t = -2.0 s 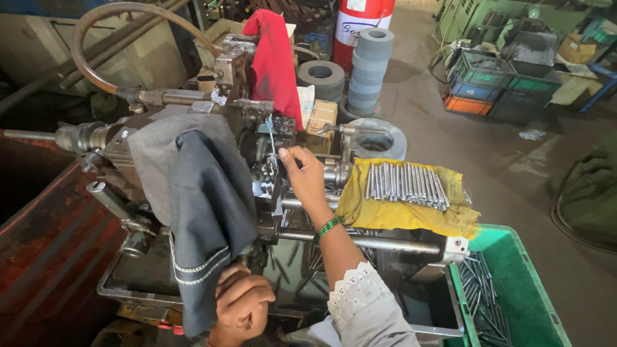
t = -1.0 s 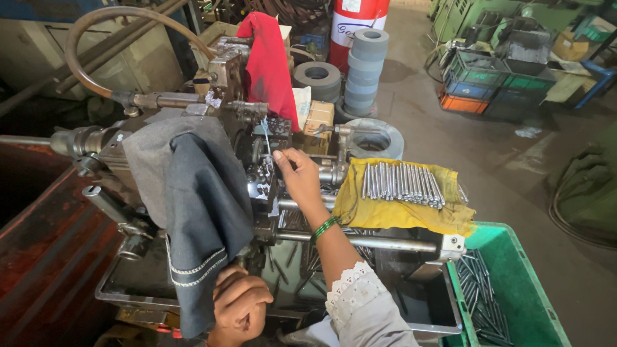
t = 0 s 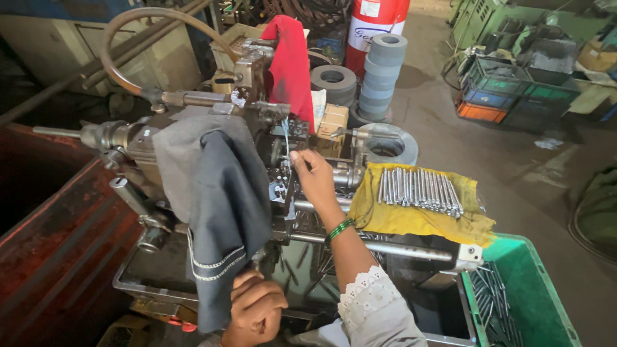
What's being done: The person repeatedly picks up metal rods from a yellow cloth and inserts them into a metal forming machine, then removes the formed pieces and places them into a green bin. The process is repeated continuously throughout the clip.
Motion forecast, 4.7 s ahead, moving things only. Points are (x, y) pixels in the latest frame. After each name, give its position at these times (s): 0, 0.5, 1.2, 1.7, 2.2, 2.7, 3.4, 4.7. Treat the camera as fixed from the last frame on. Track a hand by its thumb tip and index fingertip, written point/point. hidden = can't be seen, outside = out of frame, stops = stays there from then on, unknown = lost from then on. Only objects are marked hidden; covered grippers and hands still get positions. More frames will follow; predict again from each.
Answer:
steel rod: hidden hidden hidden hidden (306, 159) (300, 157) (289, 158) hidden
right hand: (293, 156)/(296, 161) (291, 153)/(296, 162) (291, 153)/(297, 164) (296, 154)/(299, 166) (325, 152)/(324, 163) (320, 153)/(313, 151) (308, 158)/(295, 154) (316, 169)/(299, 169)

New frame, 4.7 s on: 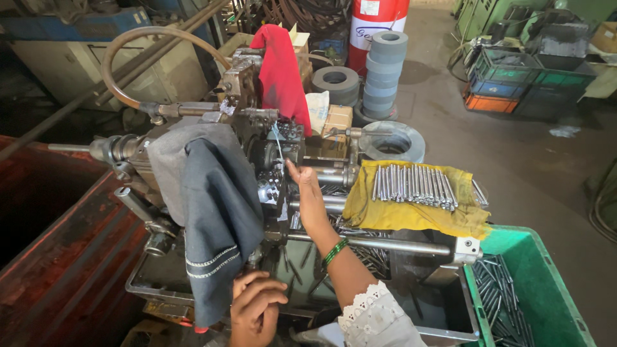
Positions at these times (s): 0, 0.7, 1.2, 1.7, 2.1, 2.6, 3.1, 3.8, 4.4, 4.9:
left hand: (274, 299)/(282, 298) (273, 293)/(281, 291) (274, 290)/(281, 291) (273, 288)/(281, 289) (276, 286)/(282, 288) (275, 285)/(282, 287) (275, 286)/(282, 288) stops
right hand: (309, 171)/(295, 172) (308, 174)/(295, 176) (306, 175)/(294, 179) (305, 175)/(295, 182) (302, 175)/(288, 174) (302, 176)/(288, 169) (302, 175)/(287, 172) (303, 176)/(288, 165) (305, 173)/(290, 162) (368, 160)/(371, 154)

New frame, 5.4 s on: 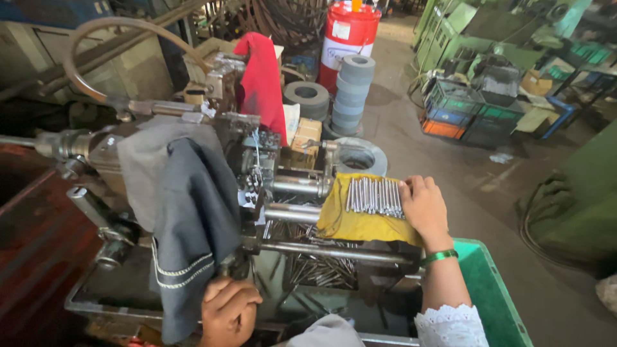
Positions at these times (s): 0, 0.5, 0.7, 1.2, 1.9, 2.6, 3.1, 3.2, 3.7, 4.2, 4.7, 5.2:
steel rod: hidden (414, 184) (418, 185) (366, 165) (312, 168) (301, 178) stops
right hand: (402, 184)/(407, 184) (407, 183)/(416, 179) (410, 185)/(420, 181) (359, 166)/(362, 163) (308, 166)/(306, 167) (300, 167)/(299, 165) stops

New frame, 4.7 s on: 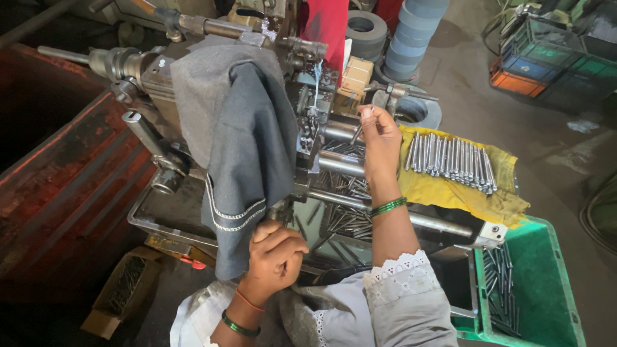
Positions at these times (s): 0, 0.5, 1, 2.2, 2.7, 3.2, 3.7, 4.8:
steel rod: (360, 128) (358, 127) hidden (337, 112) (324, 110) (311, 107) hidden hidden
right hand: (366, 111)/(359, 109) (364, 112)/(358, 110) (318, 102)/(325, 114) (361, 106)/(356, 103) (341, 107)/(337, 102) (329, 113)/(318, 109) (330, 115)/(316, 102) (334, 123)/(318, 107)

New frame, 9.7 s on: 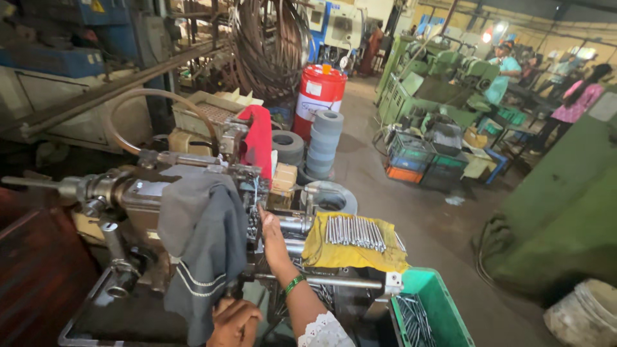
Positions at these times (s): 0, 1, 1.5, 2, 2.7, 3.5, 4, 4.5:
steel rod: hidden hidden hidden hidden hidden (381, 217) (304, 215) (291, 214)
right hand: (268, 216)/(259, 206) (270, 215)/(259, 205) (269, 219)/(257, 209) (269, 218)/(259, 211) (375, 215)/(377, 218) (379, 212)/(383, 214) (309, 201)/(303, 204) (294, 210)/(289, 210)

